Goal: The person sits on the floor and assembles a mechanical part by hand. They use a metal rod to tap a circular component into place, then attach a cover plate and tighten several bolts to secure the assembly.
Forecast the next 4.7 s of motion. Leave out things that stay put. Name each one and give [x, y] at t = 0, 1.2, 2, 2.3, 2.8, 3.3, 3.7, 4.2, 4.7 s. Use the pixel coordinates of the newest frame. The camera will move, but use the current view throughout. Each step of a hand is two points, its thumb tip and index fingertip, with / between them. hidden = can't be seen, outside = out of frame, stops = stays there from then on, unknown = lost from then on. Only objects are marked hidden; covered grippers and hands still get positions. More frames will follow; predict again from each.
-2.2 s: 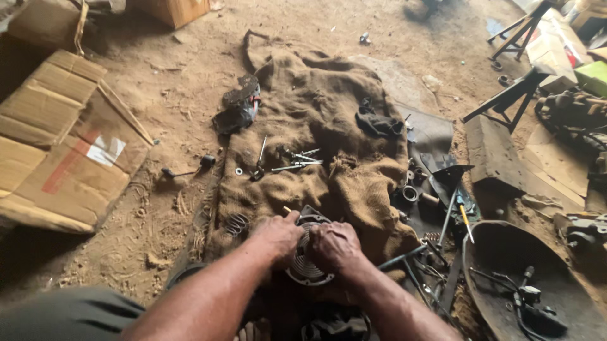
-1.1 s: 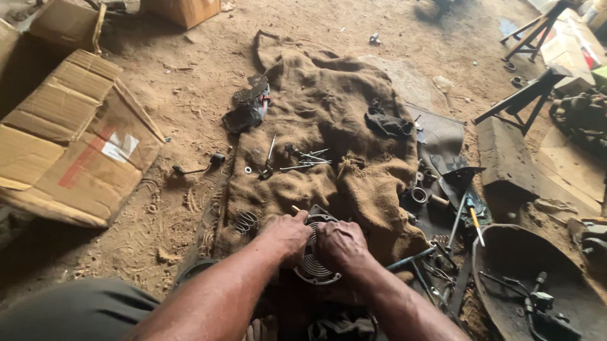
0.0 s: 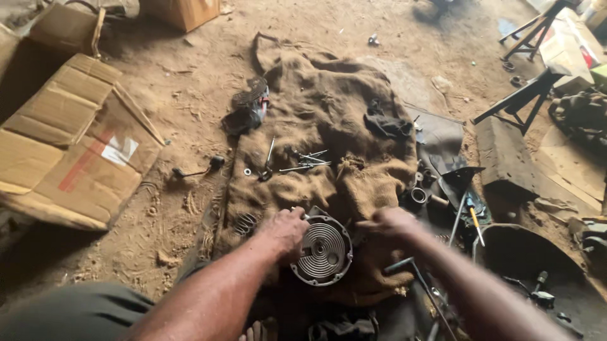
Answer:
round metal housing with spiral grooves: [321, 249] [323, 246] [323, 253] [327, 264] [331, 264] stops
T-handle socket wrench: [424, 284] [422, 297] [440, 185] [395, 231] [397, 239] [397, 240] [397, 241] [399, 241] [400, 234]
left hand: [293, 245]/[298, 233] [320, 242]/[317, 233] [327, 236]/[323, 201] [346, 243]/[337, 235] [348, 240]/[343, 245] [350, 242]/[345, 244] [350, 242]/[347, 243] [358, 240]/[350, 246] [341, 234]/[345, 241]
right hand: [359, 227]/[368, 222] [430, 336]/[437, 324] [421, 164]/[408, 167] [364, 228]/[362, 223] [360, 239]/[359, 232] [357, 245]/[355, 242] [362, 244]/[357, 244] [361, 246]/[359, 243] [365, 241]/[361, 239]

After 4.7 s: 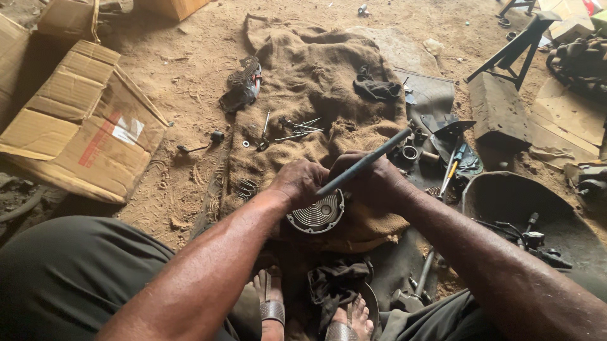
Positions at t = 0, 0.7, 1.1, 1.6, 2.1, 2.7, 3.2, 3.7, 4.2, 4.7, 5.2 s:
T-handle socket wrench: [360, 166] [358, 164] [351, 162] [356, 162] [364, 174] [356, 159] [342, 183] [326, 179] [313, 175] [325, 182] [314, 182]
left hand: [324, 186]/[327, 192] [348, 208]/[349, 146] [335, 145]/[346, 171] [370, 174]/[352, 169] [351, 177]/[353, 181] [345, 162]/[345, 148] [321, 157]/[333, 147] [299, 233]/[304, 186] [292, 228]/[307, 185] [295, 225]/[307, 186] [280, 222]/[305, 185]
right hand: [339, 184]/[335, 182] [338, 191]/[329, 170] [334, 183]/[334, 171] [343, 195]/[341, 185] [359, 174]/[356, 166] [357, 153]/[331, 112] [349, 183]/[320, 156] [340, 177]/[350, 125] [348, 179]/[312, 165] [319, 159]/[335, 113] [335, 201]/[308, 159]

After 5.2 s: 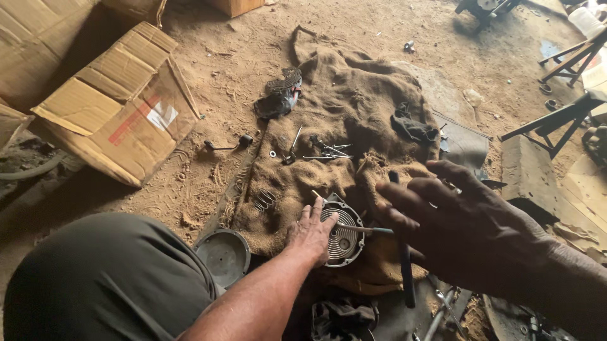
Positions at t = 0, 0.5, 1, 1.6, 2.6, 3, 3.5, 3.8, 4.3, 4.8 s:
T-handle socket wrench: [381, 231] [375, 227] [380, 234] [372, 227] [401, 213] [424, 222] [449, 225] [479, 269] [480, 250] [480, 250]
left hand: [305, 245]/[336, 212] [311, 247]/[335, 212] [308, 245]/[335, 211] [312, 248]/[336, 212] [309, 233]/[311, 206] [310, 229]/[307, 211] [320, 229]/[307, 212] [329, 220]/[304, 208] [321, 210]/[295, 214] [322, 203]/[313, 215]
right hand: [399, 255]/[381, 207] [405, 239]/[407, 192] [397, 256]/[385, 222] [410, 235]/[375, 221] [439, 208]/[436, 204] [446, 222]/[462, 223] [474, 216]/[477, 217] [492, 243]/[500, 239] [387, 224]/[394, 224] [365, 217]/[373, 231]

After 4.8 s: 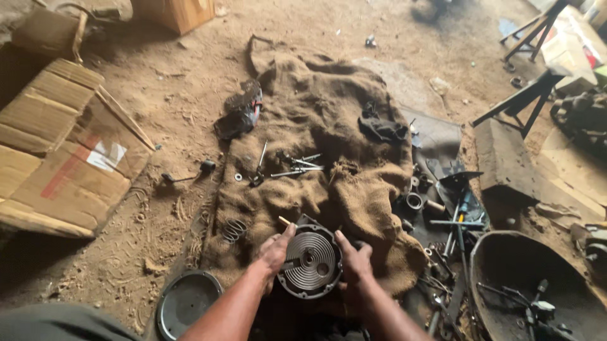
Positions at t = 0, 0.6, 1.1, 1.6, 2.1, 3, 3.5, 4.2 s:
round metal housing with spiral grooves: [309, 260] [343, 160] [355, 176] [305, 261] [304, 264] [303, 263] [300, 261] [302, 248]
brown burlap sack: [315, 163] [315, 163] [315, 163] [315, 163] [314, 164] [321, 171] stops
left hand: [292, 224]/[287, 235] [294, 144]/[286, 125] [306, 139]/[302, 128] [286, 225]/[287, 239] [289, 224]/[271, 235] [286, 226]/[269, 237] [268, 214]/[265, 223] [278, 222]/[270, 250]
right hand: [339, 231]/[351, 243] [439, 136]/[406, 117] [428, 168]/[400, 155] [336, 233]/[335, 249] [395, 240]/[406, 235] [363, 243]/[375, 218] [360, 234]/[370, 226] [337, 220]/[341, 217]

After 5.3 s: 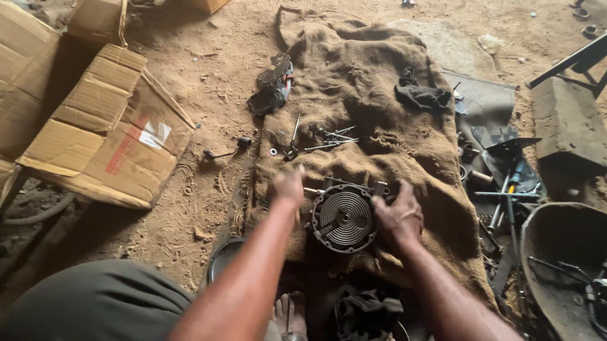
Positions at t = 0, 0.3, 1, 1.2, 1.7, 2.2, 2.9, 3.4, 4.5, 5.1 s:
round metal cover plate: [224, 260] [224, 260] [224, 260] [224, 260] [224, 260] [236, 262] [234, 262] [319, 128] [353, 214] [354, 226]
left hand: [303, 169]/[301, 180] [293, 78]/[289, 93] [292, 116]/[284, 89] [289, 119]/[280, 91] [280, 117]/[271, 100] [281, 119]/[268, 98] [286, 109]/[279, 92] [305, 95]/[312, 112] [325, 204]/[328, 188] [330, 218]/[327, 189]
right hand: [377, 199]/[401, 182] [326, 224]/[331, 215] [368, 278]/[357, 247] [363, 279]/[353, 259] [297, 293]/[295, 282] [252, 274]/[266, 251] [260, 261]/[264, 258] [362, 143]/[354, 132] [359, 228]/[387, 210] [363, 238]/[384, 232]

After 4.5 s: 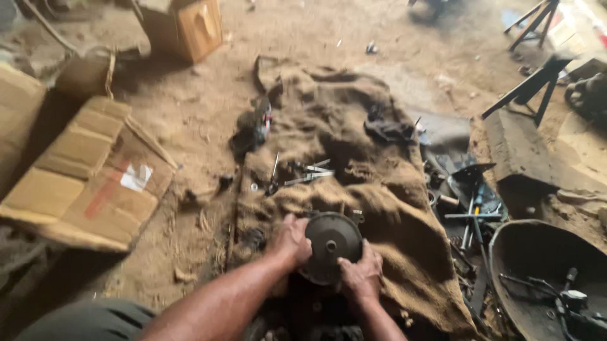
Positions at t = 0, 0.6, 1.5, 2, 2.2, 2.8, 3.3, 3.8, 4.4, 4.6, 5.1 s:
small dark metal fitting: [271, 189] [271, 189] [271, 189] [271, 189] [271, 189] [271, 189] [271, 189] [271, 189] [267, 188] [258, 198] [264, 194]
left hand: [305, 240]/[308, 224] [310, 253]/[307, 225] [312, 247]/[310, 231] [315, 244]/[310, 226] [307, 236]/[302, 226] [299, 242]/[295, 235] [291, 247]/[292, 239] [258, 197]/[260, 195] [266, 192]/[266, 185] [256, 191]/[260, 187] [260, 184]/[263, 181]
right hand: [341, 262]/[367, 241] [346, 271]/[365, 264] [360, 270]/[366, 260] [355, 269]/[363, 259] [354, 270]/[362, 259] [338, 277]/[362, 258] [341, 275]/[363, 259] [393, 232]/[395, 232] [390, 217]/[390, 216] [393, 211]/[391, 210] [387, 216]/[387, 212]

